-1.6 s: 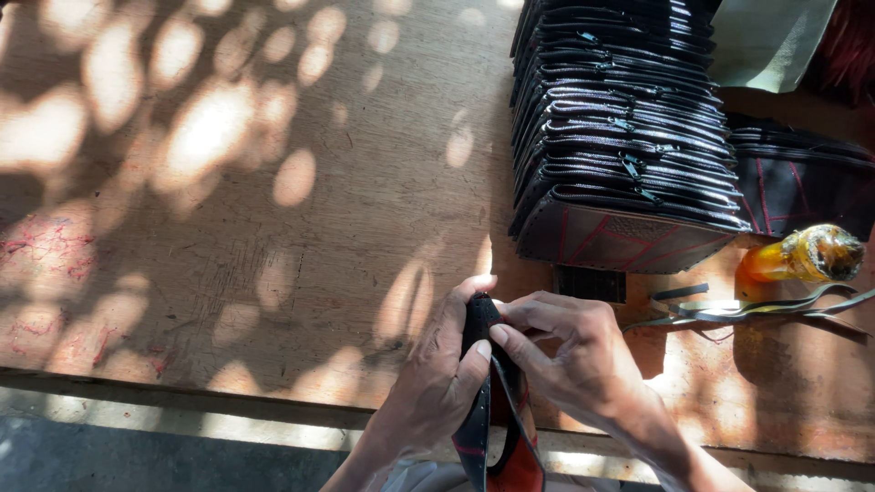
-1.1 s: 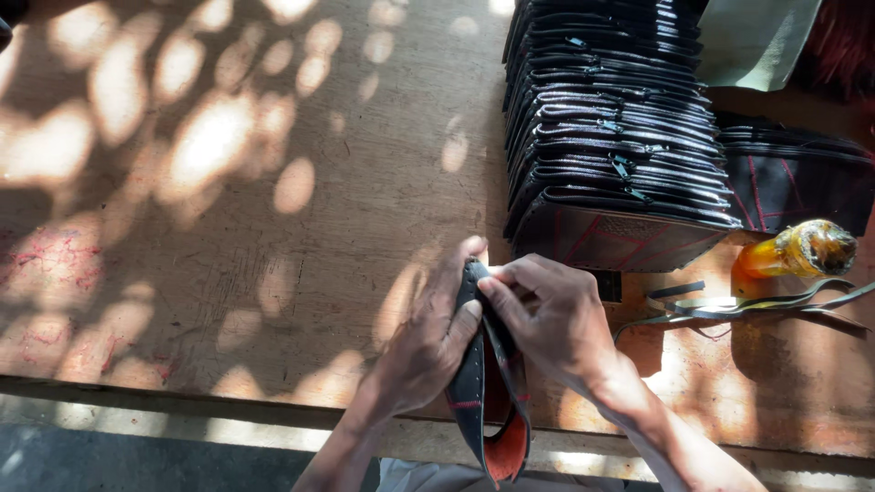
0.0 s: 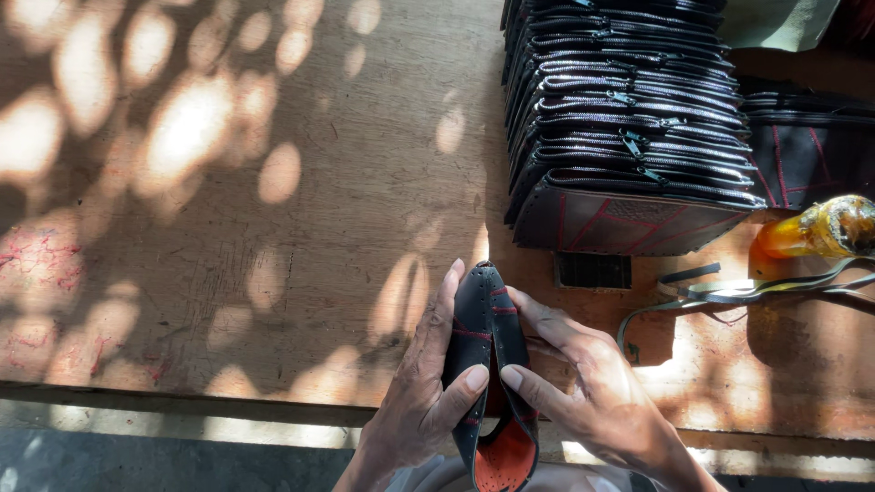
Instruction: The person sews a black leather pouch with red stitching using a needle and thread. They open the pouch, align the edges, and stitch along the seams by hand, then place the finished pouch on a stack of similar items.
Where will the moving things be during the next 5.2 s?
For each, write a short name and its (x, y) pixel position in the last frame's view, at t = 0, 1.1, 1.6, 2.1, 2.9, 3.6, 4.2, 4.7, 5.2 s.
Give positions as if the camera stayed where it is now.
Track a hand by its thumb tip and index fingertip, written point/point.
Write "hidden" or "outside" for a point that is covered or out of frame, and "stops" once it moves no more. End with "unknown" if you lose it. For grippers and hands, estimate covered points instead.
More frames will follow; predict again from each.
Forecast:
black leather pouch with red stitching: (489, 372) (488, 373) (486, 372) (486, 374) (490, 373) (411, 315) (466, 355) stops
left hand: (478, 368)/(451, 274) (489, 383)/(445, 269) (483, 372)/(447, 269) (484, 364)/(451, 268) (486, 345)/(455, 264) (378, 353)/(345, 356) (470, 367)/(442, 327) (467, 359)/(464, 307) (465, 348)/(460, 302)
right hand: (507, 374)/(506, 291) (501, 378)/(497, 290) (499, 380)/(496, 290) (500, 365)/(492, 290) (495, 338)/(492, 288) (523, 369)/(533, 262) (494, 343)/(508, 341) (475, 318)/(483, 312) (490, 324)/(479, 317)

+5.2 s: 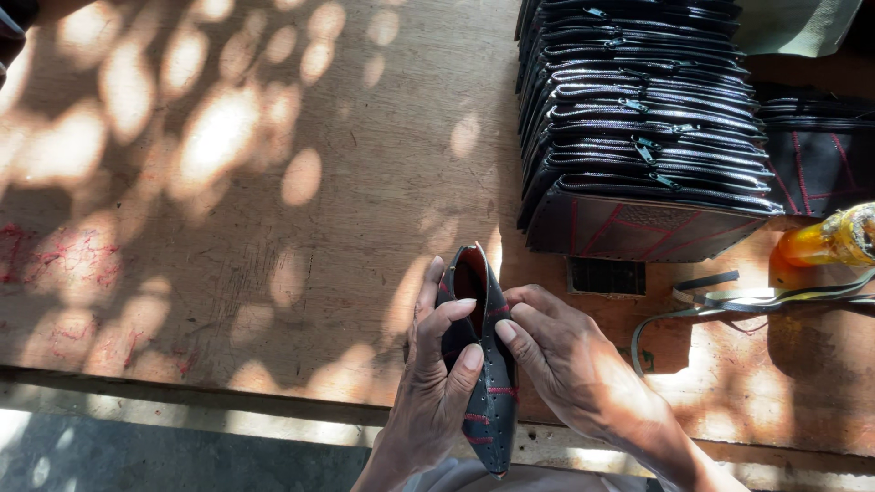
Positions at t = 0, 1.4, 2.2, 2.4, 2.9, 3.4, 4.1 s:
left hand: (478, 350)/(474, 305) (477, 346)/(452, 304) (479, 327)/(464, 289) (481, 325)/(466, 288) (476, 325)/(448, 298) (475, 327)/(458, 303) (466, 305)/(460, 289)
right hand: (503, 327)/(492, 320) (496, 324)/(508, 335) (495, 316)/(514, 314) (491, 315)/(514, 312) (493, 312)/(508, 310) (490, 316)/(506, 310) (491, 307)/(504, 283)

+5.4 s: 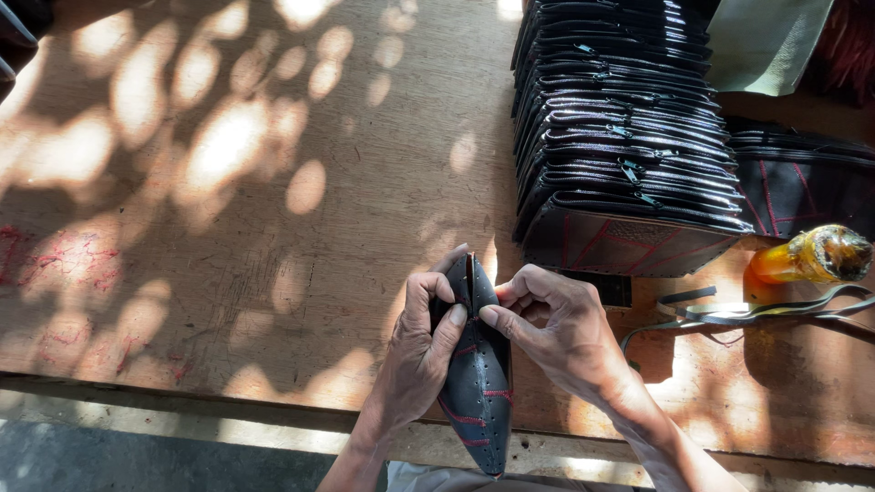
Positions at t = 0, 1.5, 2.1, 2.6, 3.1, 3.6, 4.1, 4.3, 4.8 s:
black leather pouch with red stitching: (477, 364) (476, 368) (476, 368) (478, 372) (482, 392) stops
left hand: (460, 306)/(457, 297) (465, 300)/(459, 291) (469, 300)/(456, 291) (472, 299)/(458, 290) (474, 333)/(462, 284) (475, 331)/(474, 281) stops
right hand: (487, 315)/(499, 308) (489, 302)/(481, 282) (483, 302)/(482, 287) (473, 292)/(479, 278) (533, 298)/(548, 294) (503, 322)/(494, 304) (492, 328)/(489, 305) stops

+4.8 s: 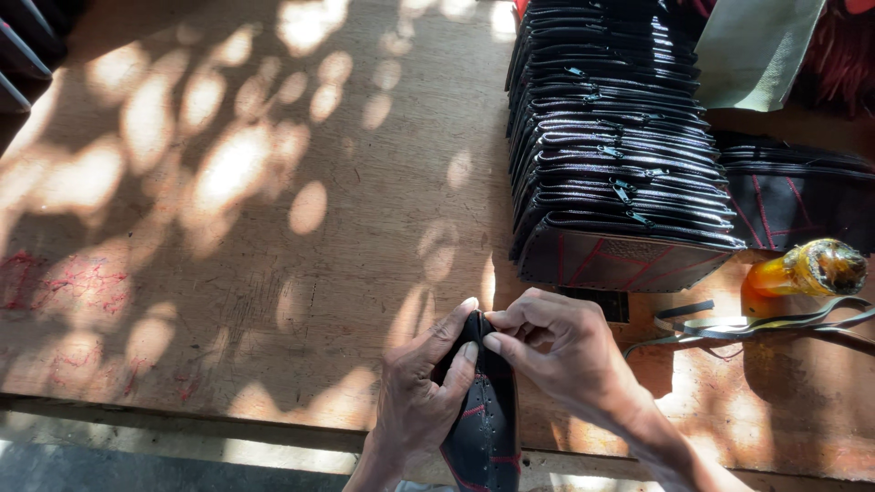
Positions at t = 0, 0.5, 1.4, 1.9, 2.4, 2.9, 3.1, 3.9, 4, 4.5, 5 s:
black leather pouch with red stitching: (483, 410) (483, 414) (482, 410) (481, 411) (480, 412) (481, 412) (482, 411) (476, 415) (477, 416) (477, 416) (485, 428)
left hand: (473, 347)/(472, 299) (471, 341)/(471, 304) (471, 335)/(471, 306) (472, 339)/(473, 307) (471, 341)/(474, 334) (472, 343)/(475, 338) (472, 345)/(475, 336) (470, 344)/(475, 316) (468, 344)/(475, 317) (459, 343)/(459, 306) (475, 373)/(476, 313)
right hand: (491, 342)/(490, 325) (493, 336)/(492, 326) (492, 328)/(490, 323) (487, 331)/(490, 326) (492, 332)/(489, 323) (491, 336)/(488, 322) (487, 333)/(486, 326) (499, 324)/(493, 273) (492, 323)/(485, 279) (496, 328)/(508, 320) (485, 377)/(495, 366)

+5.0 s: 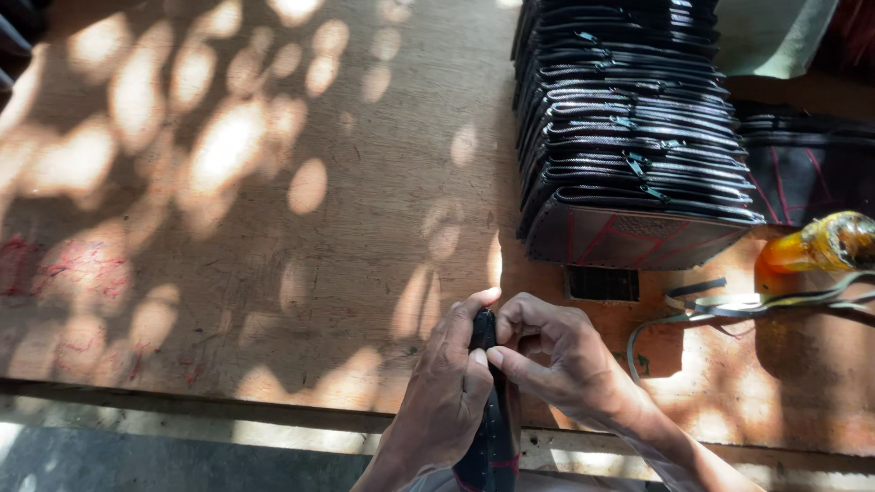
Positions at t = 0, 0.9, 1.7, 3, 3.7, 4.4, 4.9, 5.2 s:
black leather pouch with red stitching: (492, 407) (492, 407) (487, 389) (458, 315) (444, 327) (445, 329) (454, 345) (453, 345)
left hand: (481, 353)/(481, 292) (493, 390)/(452, 302) (491, 343)/(472, 273) (454, 363)/(423, 324) (437, 385)/(440, 327) (461, 400)/(427, 332) (475, 425)/(446, 356) (477, 426)/(447, 363)
right hand: (492, 357)/(502, 346) (506, 380)/(520, 353) (556, 344)/(538, 315) (545, 333)/(542, 318) (503, 371)/(492, 344) (492, 387)/(488, 364) (504, 421)/(507, 386) (502, 419)/(508, 387)

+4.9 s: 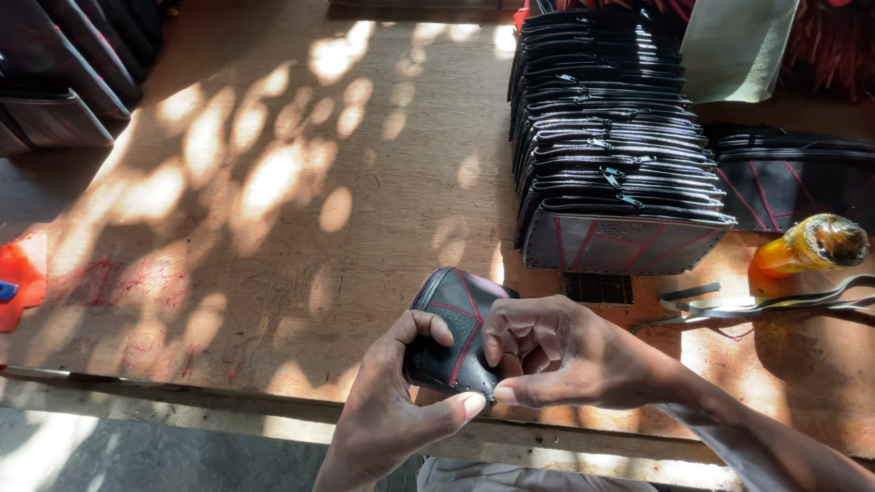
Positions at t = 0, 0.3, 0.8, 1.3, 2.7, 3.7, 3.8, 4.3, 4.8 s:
black leather pouch with red stitching: (457, 335) (455, 334) (462, 331) (461, 306) (457, 310) (449, 316) (453, 318) stops
left hand: (475, 404)/(451, 347) (477, 406)/(451, 352) (486, 393)/(455, 350) (481, 365)/(445, 274) (481, 357)/(475, 294) (458, 380)/(460, 296) (477, 383)/(466, 305) (497, 391)/(471, 320) (479, 371)/(462, 299)
right hand: (500, 400)/(505, 372) (498, 398)/(505, 372) (497, 400)/(518, 367) (505, 359)/(498, 340) (504, 354)/(507, 332) (493, 359)/(489, 339) (497, 366)/(492, 349) (497, 391)/(491, 359) (507, 374)/(501, 347)

